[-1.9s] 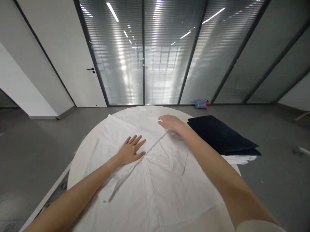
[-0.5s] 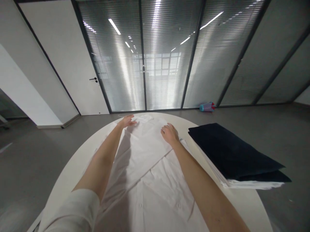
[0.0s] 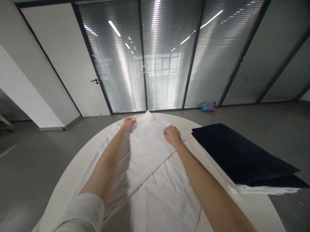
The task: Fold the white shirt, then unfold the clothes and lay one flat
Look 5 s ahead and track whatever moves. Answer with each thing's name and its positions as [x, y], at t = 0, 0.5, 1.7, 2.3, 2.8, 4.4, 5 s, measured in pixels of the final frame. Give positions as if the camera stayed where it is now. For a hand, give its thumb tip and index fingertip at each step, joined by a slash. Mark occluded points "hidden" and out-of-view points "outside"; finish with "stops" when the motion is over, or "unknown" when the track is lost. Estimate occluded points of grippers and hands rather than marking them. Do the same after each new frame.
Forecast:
white shirt: [147, 175] [146, 176] [144, 176] [144, 175] [141, 177] [136, 191] [132, 196]
left hand: [137, 119]/[137, 119] [140, 118]/[139, 117] [150, 125]/[143, 119] [147, 126]/[140, 119] [185, 222]/[189, 216] outside outside
right hand: [164, 131]/[164, 131] [165, 131]/[164, 131] [165, 131]/[164, 131] [165, 132]/[164, 131] [164, 132]/[164, 131] [174, 131]/[175, 127] [168, 130]/[172, 127]

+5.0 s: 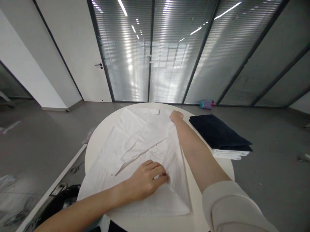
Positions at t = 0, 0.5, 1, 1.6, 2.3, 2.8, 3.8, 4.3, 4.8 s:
white shirt: [143, 155] [136, 158] [137, 158] [135, 157] [135, 159] [137, 163] [138, 158] stops
left hand: [164, 177]/[167, 178] [140, 186]/[150, 185] [145, 194]/[149, 191] [138, 196]/[139, 202] [144, 199]/[142, 202] unknown
right hand: [171, 117]/[174, 115] [161, 108]/[163, 107] [154, 114]/[158, 113] [151, 115]/[152, 115] [150, 114]/[151, 113] [146, 113]/[152, 109] [145, 114]/[151, 111] [147, 112]/[150, 110] [146, 115]/[150, 111]

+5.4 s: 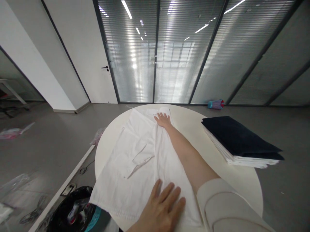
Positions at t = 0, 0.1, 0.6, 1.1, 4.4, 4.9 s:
white shirt: [147, 162] [146, 162] [147, 163] [149, 165] [162, 154] [157, 154]
left hand: [184, 227]/[186, 200] outside/[190, 198] [202, 231]/[203, 224] [104, 178]/[99, 170] [165, 119]/[163, 117] [161, 114]/[159, 112]
right hand: [155, 117]/[158, 113] [155, 117]/[158, 114] [155, 117]/[157, 114] [135, 133]/[133, 131] [170, 211]/[177, 208] unknown

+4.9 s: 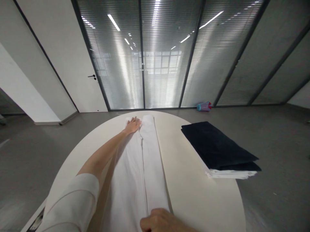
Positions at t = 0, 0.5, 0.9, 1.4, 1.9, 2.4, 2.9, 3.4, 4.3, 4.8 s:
white shirt: [138, 169] [138, 172] [137, 177] [136, 189] [135, 196] [132, 199] [133, 167] [135, 159] [133, 161] [135, 155]
left hand: [141, 123]/[140, 120] [152, 145]/[154, 137] [142, 188]/[151, 171] unknown

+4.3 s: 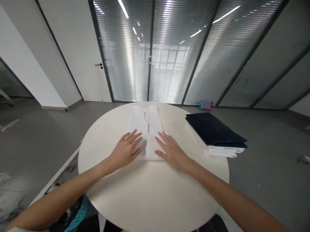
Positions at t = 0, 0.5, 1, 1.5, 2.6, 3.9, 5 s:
white shirt: [147, 135] [147, 133] [147, 133] [148, 133] [149, 136] [145, 151] [145, 142]
left hand: [140, 147]/[143, 139] [146, 148]/[145, 136] [146, 148]/[146, 135] [151, 158]/[153, 148] [126, 119]/[125, 119] [110, 186]/[129, 174] [126, 131]/[129, 134]
right hand: [156, 150]/[155, 137] [149, 148]/[150, 137] [152, 145]/[153, 135] [156, 140]/[154, 137] [165, 135]/[164, 131] [173, 164]/[165, 160] [162, 138]/[161, 140]

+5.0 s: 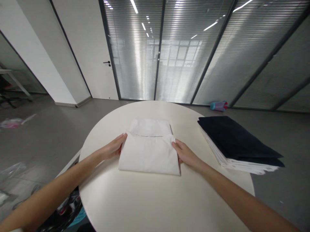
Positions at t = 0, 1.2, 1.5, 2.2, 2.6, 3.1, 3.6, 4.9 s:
white shirt: [150, 147] [153, 145] [153, 143] [153, 144] [154, 140] [154, 147] stops
left hand: [129, 134]/[132, 137] [146, 149]/[150, 141] [157, 162]/[162, 144] [158, 161]/[161, 142] [158, 150]/[160, 142] [155, 149]/[159, 145] [155, 158]/[162, 153] [141, 127]/[142, 125]
right hand: [170, 143]/[168, 146] [163, 156]/[160, 146] [164, 155]/[161, 146] [158, 125]/[159, 121] [158, 118]/[158, 112] [166, 138]/[163, 138] [166, 158]/[159, 154] [167, 145]/[162, 139]

